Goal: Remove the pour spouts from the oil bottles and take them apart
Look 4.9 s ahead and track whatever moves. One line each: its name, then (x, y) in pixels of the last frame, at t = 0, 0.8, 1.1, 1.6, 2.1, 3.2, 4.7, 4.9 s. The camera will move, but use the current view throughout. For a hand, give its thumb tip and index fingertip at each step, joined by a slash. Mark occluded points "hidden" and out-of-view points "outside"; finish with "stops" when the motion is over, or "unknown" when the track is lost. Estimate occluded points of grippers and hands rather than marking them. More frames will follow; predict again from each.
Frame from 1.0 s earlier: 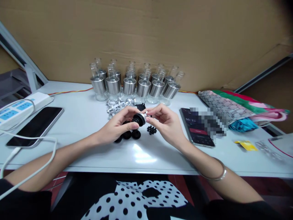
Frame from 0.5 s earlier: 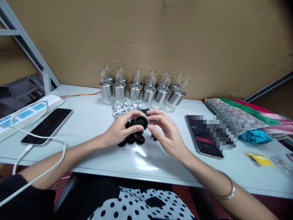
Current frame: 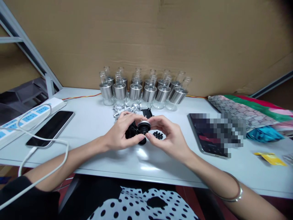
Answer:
silver pour spout with black stopper: (144, 126) (143, 132) (143, 130) (143, 130) (144, 125) (139, 129) (140, 133) (139, 133)
black spout lever: hidden hidden hidden hidden hidden (160, 119) (149, 129) (150, 127)
left hand: (143, 135)/(146, 122) (140, 137)/(148, 127) (139, 135)/(147, 127) (141, 134)/(147, 127) (141, 131)/(145, 120) (133, 136)/(146, 134) (143, 137)/(147, 127) (143, 137)/(147, 127)
right hand: (145, 134)/(147, 125) (148, 138)/(145, 131) (146, 136)/(144, 130) (147, 133)/(145, 128) (149, 130)/(144, 121) (164, 119)/(161, 118) (150, 124)/(152, 124) (152, 123)/(156, 123)

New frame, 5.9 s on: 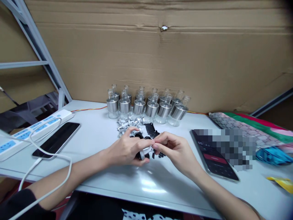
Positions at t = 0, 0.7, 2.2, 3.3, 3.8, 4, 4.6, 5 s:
silver pour spout with black stopper: (145, 152) (144, 146) (144, 158) (146, 143) (160, 130) (161, 132) (177, 125) (180, 121)
black spout lever: (153, 153) (151, 147) (152, 153) (158, 147) (165, 134) (165, 134) (179, 122) (188, 115)
glass oil bottle with steel sleeve: (113, 106) (113, 106) (113, 106) (113, 106) (112, 105) (112, 106) (149, 153) (156, 168)
left hand: (149, 157)/(154, 144) (148, 151)/(150, 136) (148, 159)/(142, 156) (145, 149)/(147, 138) (116, 112)/(108, 104) (117, 112)/(110, 106) (156, 165)/(159, 162) (165, 194)/(165, 178)
right hand: (151, 145)/(154, 146) (150, 151)/(151, 142) (145, 161)/(145, 150) (153, 155)/(160, 146) (169, 131)/(171, 133) (169, 130)/(172, 134) (190, 117)/(190, 123) (191, 116)/(188, 115)

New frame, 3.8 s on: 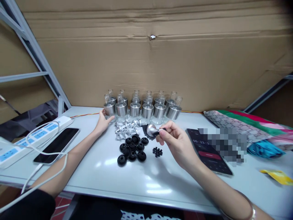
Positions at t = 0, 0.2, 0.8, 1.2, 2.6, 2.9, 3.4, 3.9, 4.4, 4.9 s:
silver pour spout with black stopper: (152, 130) (153, 132) (167, 125) (169, 120) (153, 123) (152, 124) (152, 126) (152, 128) (154, 132) (156, 133)
black spout lever: (156, 133) (156, 133) (170, 120) (175, 115) (155, 115) (155, 116) (155, 117) (154, 119) (156, 123) (158, 124)
glass oil bottle with steel sleeve: (109, 109) (109, 110) (143, 152) (148, 165) (147, 159) (148, 160) (148, 162) (148, 162) (149, 164) (149, 167)
left hand: (113, 116)/(105, 108) (114, 116)/(108, 110) (148, 162)/(153, 161) (156, 188)/(158, 175) (156, 178)/(154, 162) (157, 179)/(157, 155) (157, 183)/(157, 161) (156, 182)/(156, 164) (156, 187)/(159, 161) (155, 192)/(158, 168)
right hand: (159, 130)/(163, 132) (159, 129)/(163, 133) (178, 116)/(179, 122) (179, 116)/(176, 114) (149, 148)/(152, 122) (151, 145)/(152, 121) (152, 145)/(152, 124) (153, 142)/(151, 127) (154, 142)/(154, 133) (160, 145)/(154, 135)

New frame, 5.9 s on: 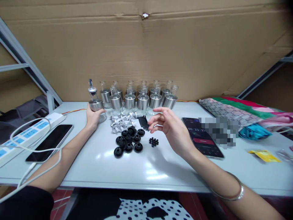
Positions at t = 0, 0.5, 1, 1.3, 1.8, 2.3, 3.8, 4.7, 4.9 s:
silver pour spout with black stopper: (92, 89) (98, 87) stops
black spout lever: (90, 82) (97, 81) stops
glass oil bottle with steel sleeve: (97, 107) (103, 103) stops
silver pour spout body: hidden hidden hidden hidden hidden (128, 125) (135, 136) (135, 134) (136, 134)
left hand: (105, 109)/(97, 103) (103, 114)/(96, 100) (122, 122)/(129, 120) (126, 124)/(121, 123) (124, 123)/(120, 125) (128, 123)/(125, 126) (130, 135)/(133, 137) (133, 135)/(135, 136) (133, 138)/(134, 137)
right hand: (163, 109)/(155, 112) (161, 110)/(154, 112) (156, 114)/(151, 115) (155, 115)/(150, 115) (158, 112)/(151, 116) (156, 114)/(148, 117) (135, 143)/(138, 139) (138, 138)/(138, 137) (139, 137)/(140, 138)

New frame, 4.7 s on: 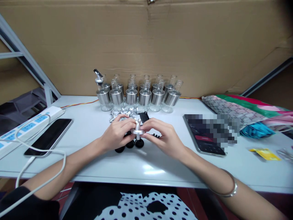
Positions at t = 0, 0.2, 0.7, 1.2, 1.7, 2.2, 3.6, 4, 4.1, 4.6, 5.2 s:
right hand: (141, 134)/(141, 133) (142, 133)/(143, 134) (143, 134)/(137, 134) (151, 126)/(146, 127) (162, 131)/(151, 138) (159, 133)/(151, 139) unknown

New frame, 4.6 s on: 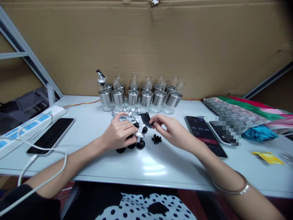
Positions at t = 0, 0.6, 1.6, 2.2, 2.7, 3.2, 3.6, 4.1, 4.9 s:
silver pour spout body: (140, 133) (140, 134) (142, 137) (142, 133) (151, 120) (151, 120) (151, 121) (151, 126) (144, 140)
small black spout cap: (150, 124) (146, 128) (150, 131) hidden hidden hidden hidden hidden hidden
left hand: (135, 132)/(135, 134) (136, 133)/(136, 135) (137, 135)/(138, 136) (136, 129)/(138, 130) (142, 139)/(132, 139) (144, 141)/(133, 140) (141, 138)/(132, 141) (132, 130)/(124, 139) (121, 114)/(128, 127)
right hand: (154, 123)/(150, 125) (149, 126)/(145, 126) (150, 132)/(144, 130) (150, 127)/(146, 127) (160, 113)/(158, 118) (160, 113)/(157, 118) (159, 113)/(157, 119) (157, 114)/(152, 122) (149, 126)/(143, 130)

